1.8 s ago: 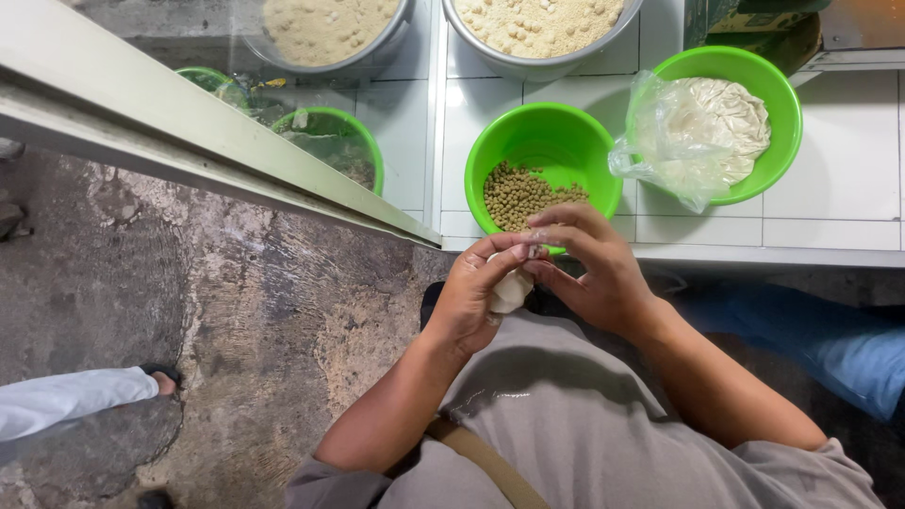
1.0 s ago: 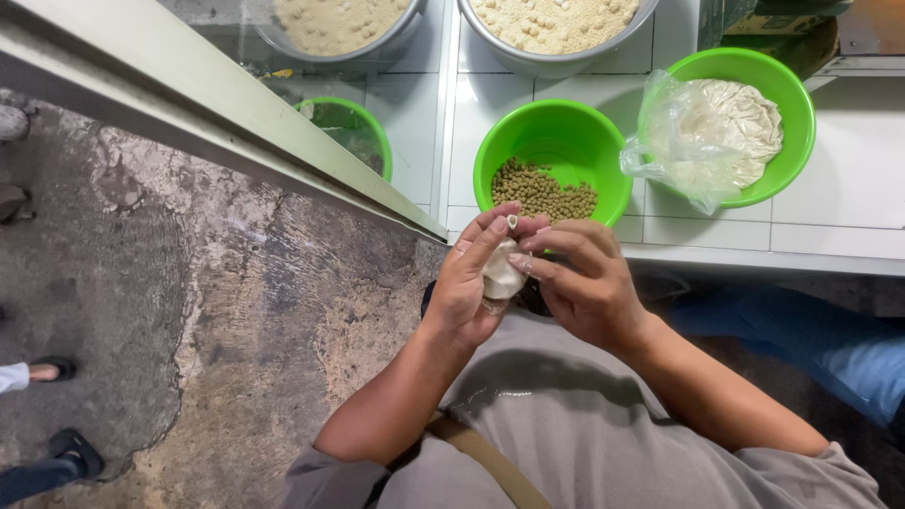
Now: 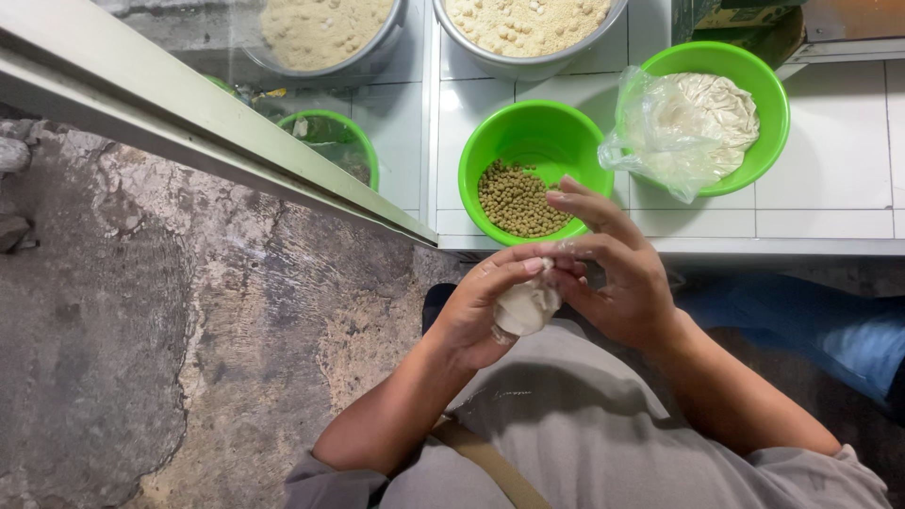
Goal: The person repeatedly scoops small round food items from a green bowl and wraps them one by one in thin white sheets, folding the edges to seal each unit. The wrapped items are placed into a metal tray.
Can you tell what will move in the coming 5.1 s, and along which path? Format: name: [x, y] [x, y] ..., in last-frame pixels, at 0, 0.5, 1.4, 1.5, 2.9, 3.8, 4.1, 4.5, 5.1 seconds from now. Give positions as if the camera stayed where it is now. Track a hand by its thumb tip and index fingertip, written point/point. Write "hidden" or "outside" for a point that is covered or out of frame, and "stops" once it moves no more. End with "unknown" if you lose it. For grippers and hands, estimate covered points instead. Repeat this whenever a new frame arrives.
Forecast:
lump of white dough: [525, 307] [518, 299] [506, 256] [490, 284] [456, 280] [600, 274] [504, 244] [510, 288] [522, 294]
small white dough ball: hidden hidden hidden hidden hidden [637, 226] [520, 196] [531, 251] [557, 180]
left hand: [536, 261]/[561, 248] [530, 259]/[544, 235] [482, 229]/[511, 221] [484, 238]/[523, 235] [479, 252]/[483, 236] [617, 220]/[647, 207] [505, 194]/[519, 179] [528, 249]/[536, 235] [532, 245]/[540, 239]
right hand: [548, 276]/[554, 252] [545, 271]/[538, 248] [533, 255]/[527, 240] [534, 257]/[528, 237] [527, 208]/[533, 200] [461, 296]/[467, 282] [513, 290]/[511, 280] [537, 261]/[537, 246] [543, 266]/[548, 244]

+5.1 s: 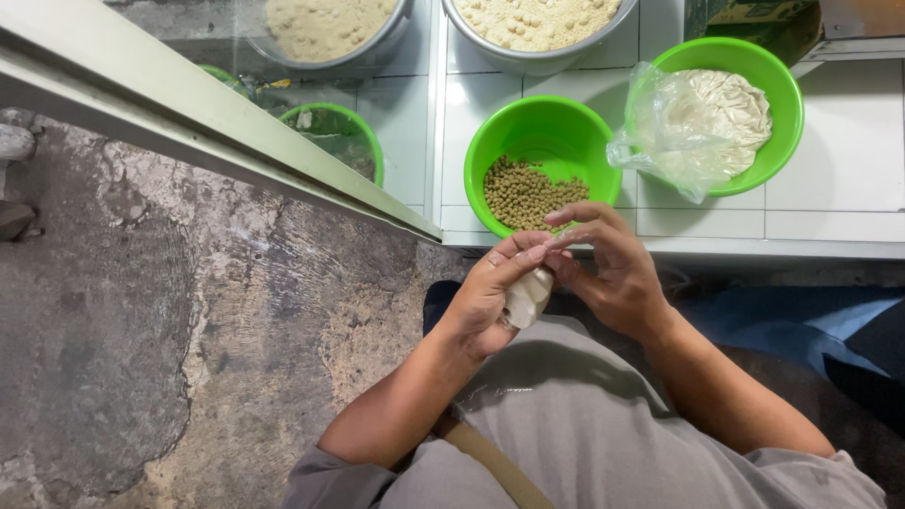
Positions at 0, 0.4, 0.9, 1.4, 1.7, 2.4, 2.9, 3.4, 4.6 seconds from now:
lump of white dough: [526, 296] [528, 299] [524, 277] [527, 238] [520, 271] [494, 282] [463, 282] [486, 282] [513, 288]
small white dough ball: [563, 182] [585, 127] [616, 49] hidden hidden hidden hidden hidden hidden
left hand: [536, 246]/[545, 240] [540, 256]/[552, 231] [560, 264]/[578, 234] [504, 215]/[529, 208] [528, 232]/[544, 225] [508, 245]/[519, 233] [488, 259]/[494, 245] [495, 248]/[503, 225] [518, 241]/[523, 233]
right hand: [548, 268]/[553, 246] [555, 271]/[556, 246] [609, 160]/[612, 128] [555, 233]/[547, 219] [544, 242]/[546, 228] [535, 245]/[528, 231] [527, 213]/[526, 205] [511, 240]/[509, 226] [534, 258]/[537, 242]

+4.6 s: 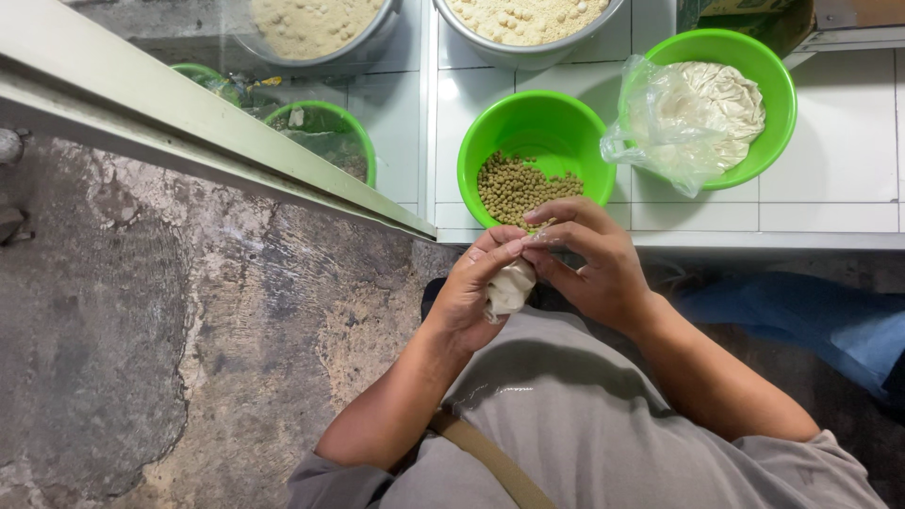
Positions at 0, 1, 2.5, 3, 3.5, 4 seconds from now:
lump of white dough: [509, 288] [528, 285] [504, 276] [458, 272] [467, 277] [486, 278]
left hand: [513, 241]/[518, 233] [531, 238]/[563, 223] [512, 243]/[531, 221] [486, 257]/[491, 240] [468, 246]/[471, 218] [494, 247]/[500, 229]
right hand: [529, 258]/[532, 243] [572, 141]/[584, 93] [553, 244]/[548, 233] [523, 208]/[528, 200] [523, 217]/[521, 209] [511, 241]/[510, 226]

